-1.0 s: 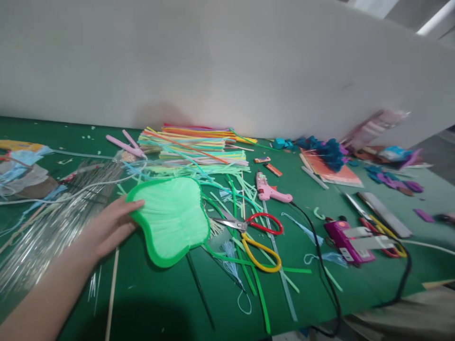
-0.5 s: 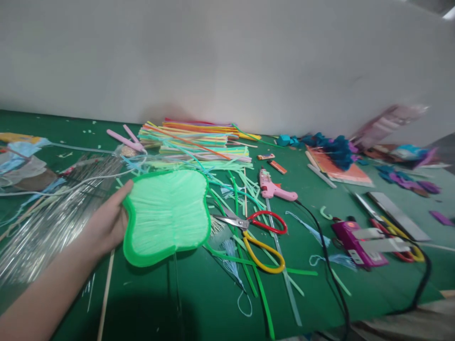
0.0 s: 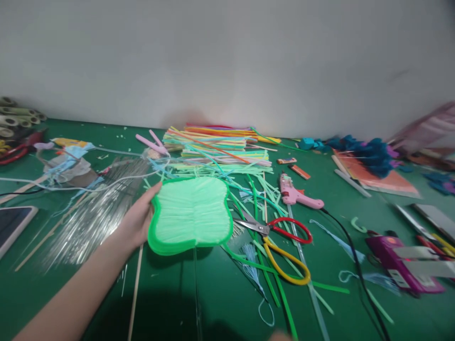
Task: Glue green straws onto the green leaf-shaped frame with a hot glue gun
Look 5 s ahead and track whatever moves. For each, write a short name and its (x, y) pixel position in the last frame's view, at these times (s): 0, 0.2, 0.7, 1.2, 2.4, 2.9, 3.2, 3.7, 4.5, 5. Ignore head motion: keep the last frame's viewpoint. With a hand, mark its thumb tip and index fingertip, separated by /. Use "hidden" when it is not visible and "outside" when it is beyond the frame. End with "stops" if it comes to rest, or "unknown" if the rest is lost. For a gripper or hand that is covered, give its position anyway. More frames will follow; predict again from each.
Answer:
green leaf-shaped frame: (192, 215) (194, 215) (196, 212) (195, 198) (216, 199) (215, 199) (212, 201) (213, 200) (204, 203) (203, 218)
left hand: (167, 183)/(175, 188) (168, 184)/(175, 188) (169, 186)/(177, 186) (164, 187)/(175, 187) (162, 197)/(188, 198) (160, 198)/(180, 205) (160, 196)/(181, 204) (164, 196)/(185, 206) (174, 201)/(182, 187) (167, 196)/(177, 192)

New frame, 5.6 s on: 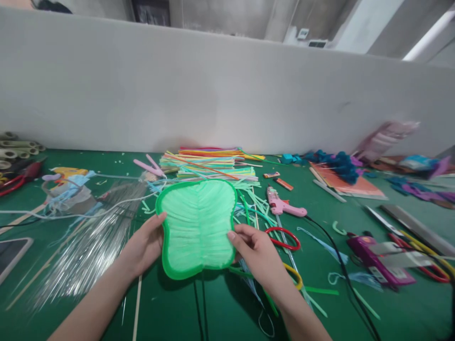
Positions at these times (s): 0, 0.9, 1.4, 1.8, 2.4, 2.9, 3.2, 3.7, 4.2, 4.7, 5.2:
green leaf-shaped frame: (198, 227) (203, 221) (203, 221) (200, 220) (165, 193) (167, 196) (174, 202) (208, 259) (240, 276) (241, 263) (236, 259)
pink hot glue gun: (281, 206) (281, 206) (281, 206) (281, 206) (281, 206) (281, 206) (281, 206) (281, 206) (281, 206) (281, 202) (297, 176)
green fuzzy straw: (307, 289) (307, 289) (307, 289) (307, 289) (243, 269) (273, 214) (290, 203) (249, 201) (196, 176) stops
left hand: (171, 212)/(179, 209) (187, 220)/(189, 213) (191, 221)/(191, 215) (185, 220)/(184, 213) (149, 205)/(153, 194) (150, 207)/(156, 195) (161, 207)/(163, 204) (191, 235)/(194, 237) (228, 245)/(207, 253) (236, 223)/(217, 233) (224, 217)/(209, 231)
right hand: (224, 229)/(227, 239) (245, 249)/(241, 250) (215, 256)/(212, 264) (219, 259)/(214, 259) (245, 271)/(243, 268) (268, 208)/(267, 207) (276, 176)/(275, 186) (240, 206)/(246, 209) (185, 179)/(184, 174) (284, 212)/(286, 202) (304, 187)/(295, 177)

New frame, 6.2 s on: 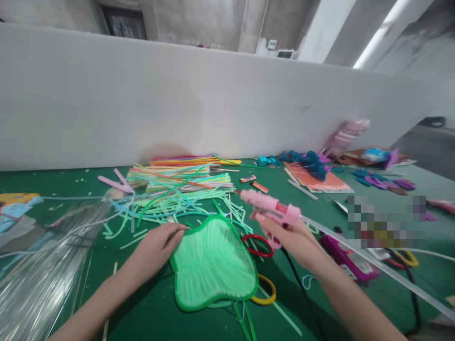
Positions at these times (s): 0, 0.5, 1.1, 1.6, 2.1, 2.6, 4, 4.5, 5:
green leaf-shaped frame: (212, 263) (208, 258) (202, 258) stops
pink hot glue gun: (272, 207) (226, 272) (211, 277) (210, 276) (208, 274) (207, 274) (211, 280) (212, 285) (213, 290)
left hand: (187, 233)/(189, 233) (157, 274)/(158, 278) (159, 278)/(159, 282) (159, 277)/(159, 279) (158, 277)/(159, 279) (158, 278)/(159, 281) (157, 278)/(159, 280) stops
right hand: (254, 215)/(252, 218) (212, 284)/(211, 287) (211, 290)/(219, 295) (213, 289)/(220, 290) (214, 290)/(219, 287) (213, 290)/(218, 287) (218, 296)/(221, 293) (217, 303)/(221, 301) (221, 305)/(224, 303)

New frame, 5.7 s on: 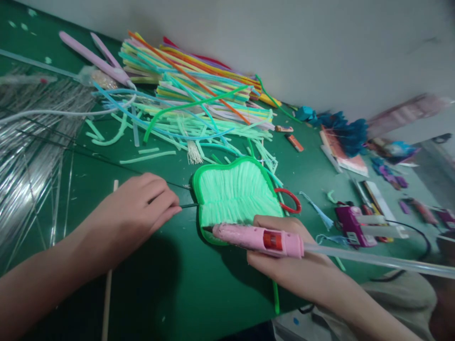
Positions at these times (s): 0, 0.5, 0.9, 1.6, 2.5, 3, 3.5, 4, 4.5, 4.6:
pink hot glue gun: (259, 239) (259, 238) (261, 242) (264, 248) (270, 253) (274, 255) (277, 255) (293, 247) (283, 253) (281, 255)
right hand: (257, 251)/(270, 252) (256, 251)/(269, 251) (259, 254)/(275, 252) (264, 259)/(277, 255) (268, 262)/(285, 260) (272, 263)/(290, 264) (274, 265)/(291, 267) (268, 257)/(263, 258) unknown

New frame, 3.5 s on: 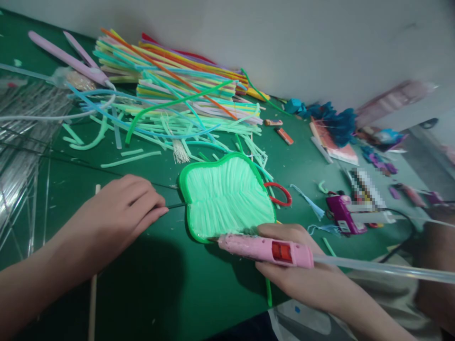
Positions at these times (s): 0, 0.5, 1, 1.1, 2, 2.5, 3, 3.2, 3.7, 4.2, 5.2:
pink hot glue gun: (266, 249) (280, 240) (270, 247) (268, 248) (264, 251) (268, 252) (273, 252) (274, 251) (279, 251) (281, 251) (289, 248)
right hand: (264, 259)/(279, 260) (257, 251)/(251, 253) unknown

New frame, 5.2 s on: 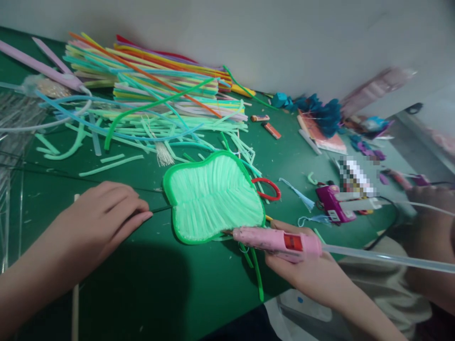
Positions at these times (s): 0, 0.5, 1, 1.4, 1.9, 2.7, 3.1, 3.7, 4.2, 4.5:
green leaf-shaped frame: (213, 198) (203, 207) (196, 217) (196, 217) (196, 217) (186, 201) (187, 204) (174, 205) stops
pink hot glue gun: (277, 242) (302, 192) (264, 154) (273, 163) stops
green fuzzy straw: hidden hidden (249, 238) (241, 200) (260, 128) (253, 262) (203, 271) (237, 259) stops
left hand: (144, 217)/(148, 212) (125, 208)/(134, 210) (110, 208)/(115, 216) (111, 209)/(117, 211) (117, 212)/(112, 216) (119, 264)/(138, 265) (111, 225)/(122, 228) (103, 220)/(113, 218) (101, 234)/(127, 234) (111, 248)/(141, 239)
right hand: (270, 254)/(268, 256) (280, 195)/(283, 196) (264, 160)/(269, 149) (227, 156)/(230, 147) (261, 75)/(268, 84) (196, 287)/(182, 285) (203, 276)/(187, 275) (202, 282)/(182, 266) (198, 273)/(182, 263) (197, 271)/(182, 259)

